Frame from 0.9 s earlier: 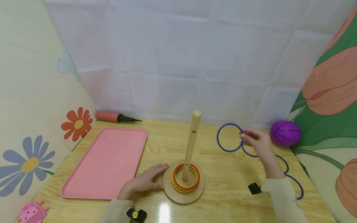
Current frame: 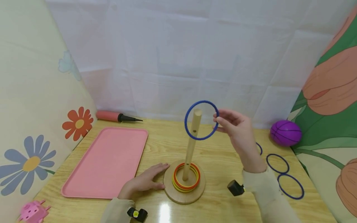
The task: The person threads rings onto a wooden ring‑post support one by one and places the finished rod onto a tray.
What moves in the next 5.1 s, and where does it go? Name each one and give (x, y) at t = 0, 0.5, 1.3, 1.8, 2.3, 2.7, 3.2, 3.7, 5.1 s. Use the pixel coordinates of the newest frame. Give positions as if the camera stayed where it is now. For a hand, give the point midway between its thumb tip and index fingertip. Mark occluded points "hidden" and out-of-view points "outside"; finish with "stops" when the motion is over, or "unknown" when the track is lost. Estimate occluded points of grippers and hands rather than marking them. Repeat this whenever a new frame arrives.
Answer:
blue plastic ring: (202, 120) (198, 136) (192, 165) (188, 174) stops
right hand: (204, 115) (198, 129) (188, 153) (182, 161) (181, 163) (181, 164) (181, 163) (181, 161) (238, 138)

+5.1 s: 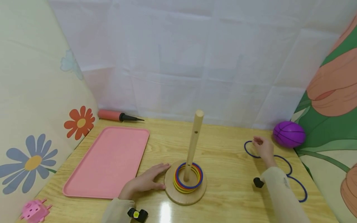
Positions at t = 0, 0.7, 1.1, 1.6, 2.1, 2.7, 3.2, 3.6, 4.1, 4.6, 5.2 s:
blue plastic ring: (254, 149) (254, 149) (249, 151) (244, 154) (241, 156) (236, 151) (232, 135) (227, 125) (213, 121) (199, 131) (193, 160)
right hand: (241, 139) (247, 144) (243, 146) (239, 150) (235, 151) (230, 142) (227, 125) (225, 114) (214, 110) (201, 121) (189, 147)

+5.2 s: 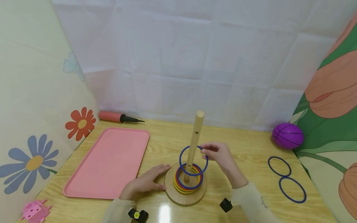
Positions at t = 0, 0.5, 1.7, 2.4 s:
blue plastic ring: (194, 160) (190, 172) stops
right hand: (189, 148) (184, 158) (181, 161) (184, 160)

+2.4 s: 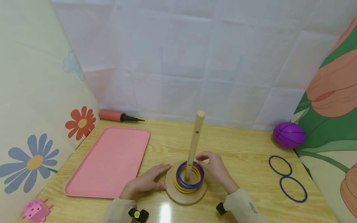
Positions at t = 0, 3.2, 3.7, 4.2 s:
blue plastic ring: (293, 189) hidden (282, 173) (271, 156)

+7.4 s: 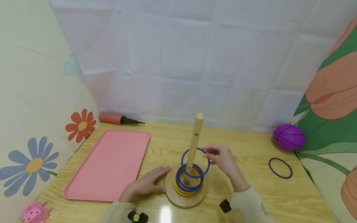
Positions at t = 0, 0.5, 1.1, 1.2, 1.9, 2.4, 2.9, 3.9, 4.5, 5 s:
blue plastic ring: (196, 163) (191, 175) (189, 179) (185, 183) stops
blue plastic ring: (281, 168) (281, 168) (281, 168) (281, 168) (281, 168) (281, 168) (281, 168) (275, 173) (268, 173) (265, 165)
right hand: (191, 151) (185, 162) (184, 165) (185, 164) (224, 150) (252, 149) (272, 157) (268, 166) (262, 165) (252, 152)

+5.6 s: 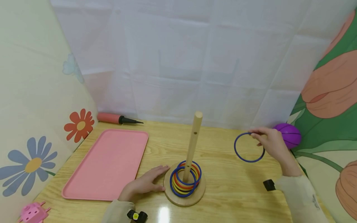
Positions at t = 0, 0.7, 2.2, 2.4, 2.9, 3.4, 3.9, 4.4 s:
blue plastic ring: (249, 147) (226, 132) (191, 170) (190, 173) (186, 182) stops
right hand: (237, 132) (217, 113) (181, 155) (179, 159) (179, 160) (176, 163) (175, 157) (175, 155)

